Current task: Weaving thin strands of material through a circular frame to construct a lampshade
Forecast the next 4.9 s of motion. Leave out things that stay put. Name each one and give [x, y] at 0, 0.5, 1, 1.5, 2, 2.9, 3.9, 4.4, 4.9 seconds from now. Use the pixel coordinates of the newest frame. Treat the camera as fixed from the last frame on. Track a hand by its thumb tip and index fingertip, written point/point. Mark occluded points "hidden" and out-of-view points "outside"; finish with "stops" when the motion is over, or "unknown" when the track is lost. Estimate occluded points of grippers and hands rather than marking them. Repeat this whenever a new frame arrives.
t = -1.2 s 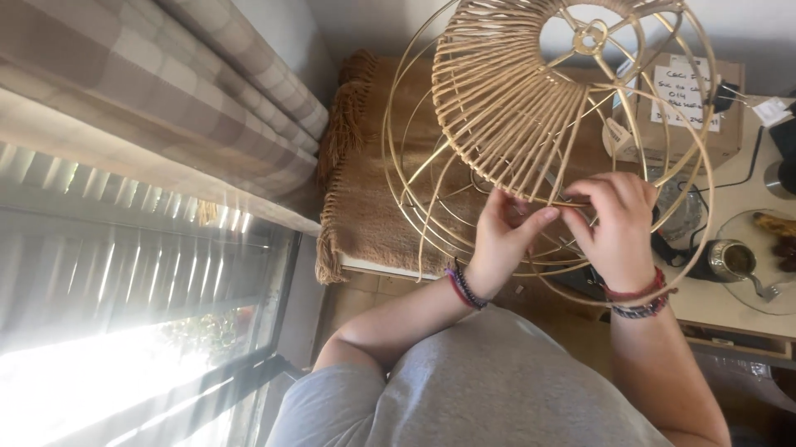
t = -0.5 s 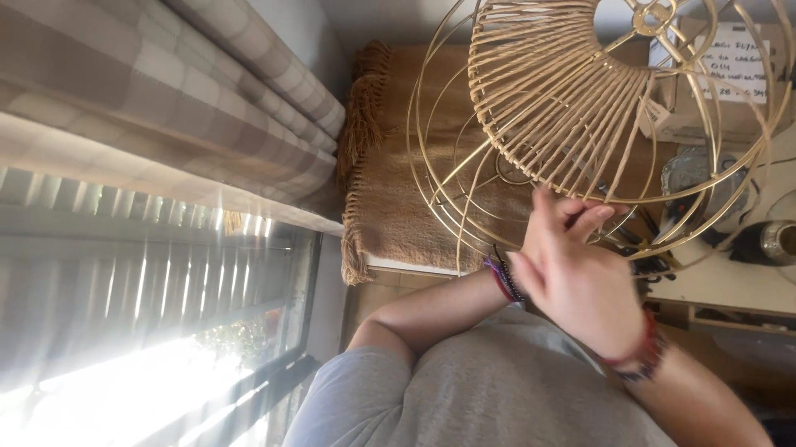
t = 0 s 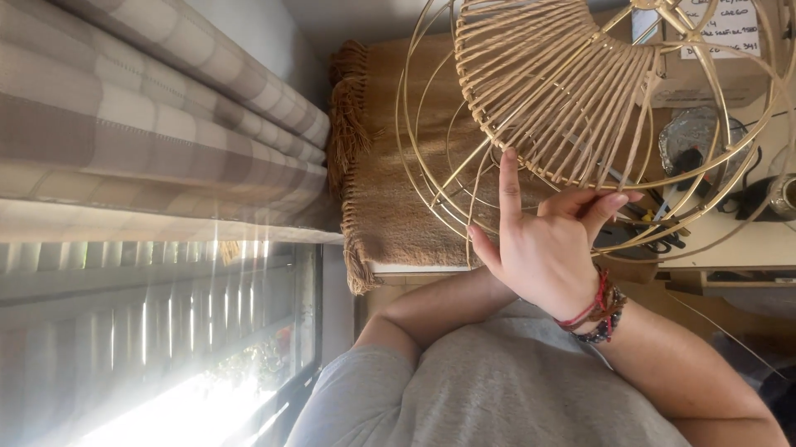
gold wire lampshade frame, partly woven: [599, 87] [589, 79] [589, 89] [589, 92] [588, 92] [589, 91] [615, 95] [607, 101] [601, 107]
long tan weaving strand: [787, 137] [775, 130] [772, 145] [774, 154] [773, 156] [772, 143] [761, 121] [644, 187] [706, 197]
left hand: [631, 194]/[594, 197] [545, 222]/[572, 195] [603, 206]/[604, 213] [603, 212]/[607, 209] [607, 200]/[610, 213] [605, 204]/[603, 215] [603, 210]/[620, 218] [594, 196]/[618, 211] [591, 204]/[610, 221]
right hand: [467, 239]/[508, 160] [500, 239]/[536, 166] [532, 251]/[567, 180] [543, 253]/[567, 183] [543, 250]/[568, 183] [545, 248]/[566, 186] [757, 131]/[749, 152] [694, 217]/[666, 178] [676, 252]/[649, 229]

